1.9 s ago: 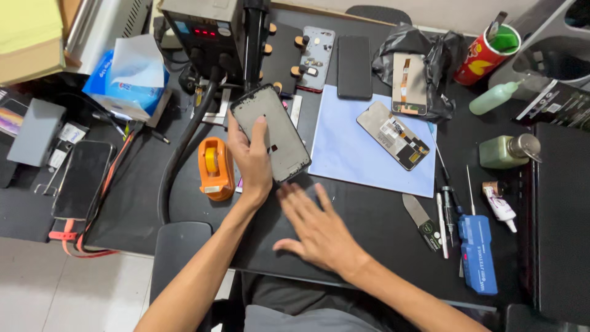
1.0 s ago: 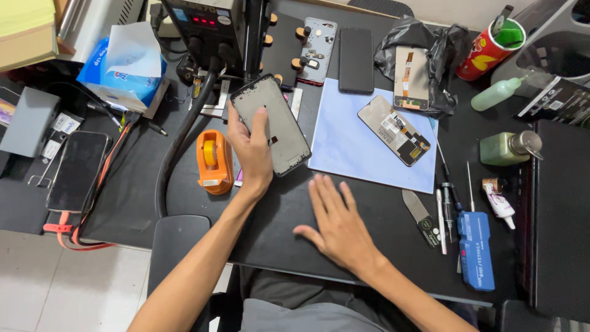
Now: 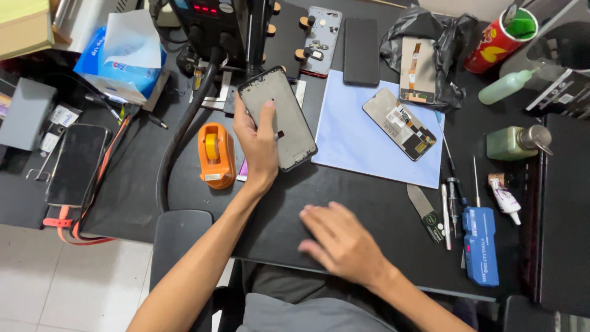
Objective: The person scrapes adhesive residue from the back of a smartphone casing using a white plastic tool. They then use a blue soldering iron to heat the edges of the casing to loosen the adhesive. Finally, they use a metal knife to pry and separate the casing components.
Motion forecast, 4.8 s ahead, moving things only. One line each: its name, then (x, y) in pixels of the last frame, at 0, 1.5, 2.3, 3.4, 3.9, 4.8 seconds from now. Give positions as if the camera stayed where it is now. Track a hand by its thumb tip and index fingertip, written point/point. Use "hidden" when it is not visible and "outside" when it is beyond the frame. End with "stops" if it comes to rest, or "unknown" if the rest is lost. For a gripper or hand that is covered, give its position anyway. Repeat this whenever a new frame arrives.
gray smartphone casing with black rim: (278, 119) (278, 120) (283, 123) (303, 142) (313, 133) (320, 135)
flat metal pry knife with black handle: (425, 213) (425, 213) (425, 213) (425, 213) (421, 208) (392, 203)
left hand: (270, 103)/(265, 87) (269, 102)/(266, 90) (274, 104)/(270, 87) (299, 131)/(294, 106) (306, 135)/(306, 101) (305, 211)/(316, 185)
right hand: (303, 248)/(307, 215) (297, 237)/(293, 207) (309, 237)/(308, 204) (350, 210)/(352, 204) (412, 216)/(424, 201) (387, 219)/(392, 193)

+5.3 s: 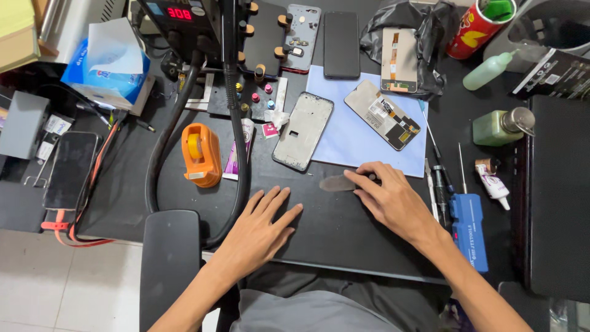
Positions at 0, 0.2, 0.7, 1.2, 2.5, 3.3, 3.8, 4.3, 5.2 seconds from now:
flat metal pry knife with black handle: (350, 183) (354, 186) (355, 211) (336, 222) (333, 217) (337, 220) (322, 212) (348, 215) outside
left hand: (291, 232)/(299, 204) (293, 232)/(299, 204) (301, 239)/(308, 204) (306, 243)/(313, 205) (303, 234)/(312, 198) (301, 235)/(314, 205) (291, 232)/(298, 201) (293, 228)/(303, 197) outside
right hand: (357, 195)/(348, 173) (361, 200)/(354, 177) (354, 226)/(361, 200) (336, 238)/(342, 211) (332, 231)/(338, 207) (336, 234)/(342, 211) (322, 226)/(326, 200) (347, 232)/(352, 204) outside

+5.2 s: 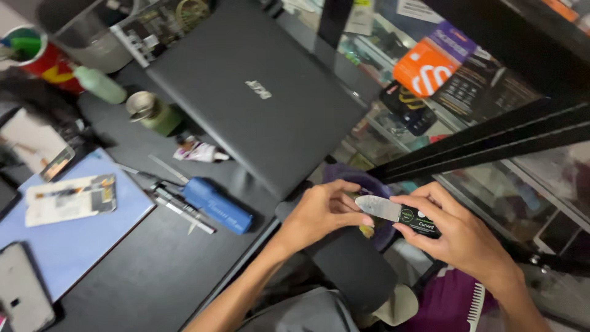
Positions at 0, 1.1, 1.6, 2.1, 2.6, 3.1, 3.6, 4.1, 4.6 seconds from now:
flat metal pry knife with black handle: (397, 213) (453, 228) (438, 215) (373, 195) (193, 228) (170, 257) (168, 250) (168, 250) (164, 254)
left hand: (366, 219)/(359, 190) (401, 219)/(400, 212) (408, 186)/(416, 205) (353, 189)/(359, 187) (180, 235)/(178, 234) (169, 272)/(159, 276) (166, 268)/(162, 270) (162, 263)/(161, 262) (160, 265)/(157, 266)
right hand: (398, 232)/(394, 199) (454, 225)/(460, 222) (434, 233)/(453, 215) (370, 214)/(371, 186) (206, 235)/(187, 219) (187, 248)/(154, 255) (180, 246)/(149, 248) (178, 252)/(150, 246) (177, 255)/(146, 252)

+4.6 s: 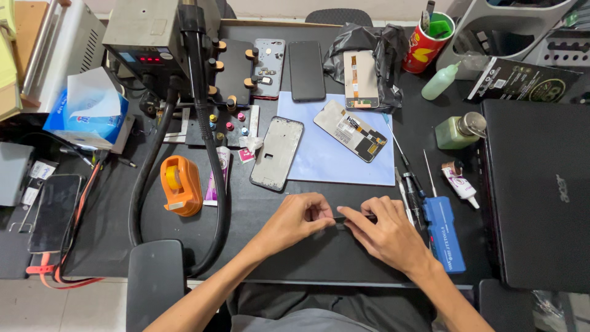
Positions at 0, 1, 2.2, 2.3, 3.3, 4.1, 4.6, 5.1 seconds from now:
flat metal pry knife with black handle: (344, 219) (333, 226) (334, 210) (334, 212) (311, 184) (342, 195) stops
left hand: (332, 222)/(326, 219) (322, 230)/(312, 226) (319, 208)/(321, 199) (319, 209)/(320, 203) (300, 186)/(303, 181) (299, 179)/(303, 178) (309, 201)/(313, 199) (333, 221)/(338, 214)
right hand: (350, 228)/(342, 207) (346, 232)/(331, 216) (352, 219)/(339, 198) (347, 221)/(339, 199) (365, 198)/(362, 191) (349, 228)/(353, 219) (468, 303)/(476, 299) outside

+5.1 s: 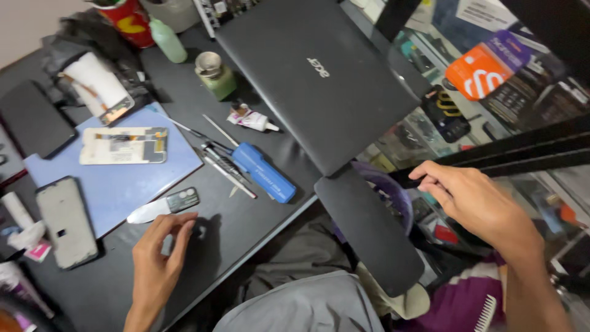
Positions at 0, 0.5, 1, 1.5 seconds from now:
gray smartphone casing with black rim: (67, 222) (67, 222) (77, 214) (67, 159)
left hand: (189, 225)/(191, 215) (120, 222)/(96, 218) (134, 226)/(87, 216) (134, 214)/(82, 207)
right hand: (417, 186)/(417, 174) (257, 204)/(248, 187) (141, 225)/(143, 212) (118, 164)/(120, 164)

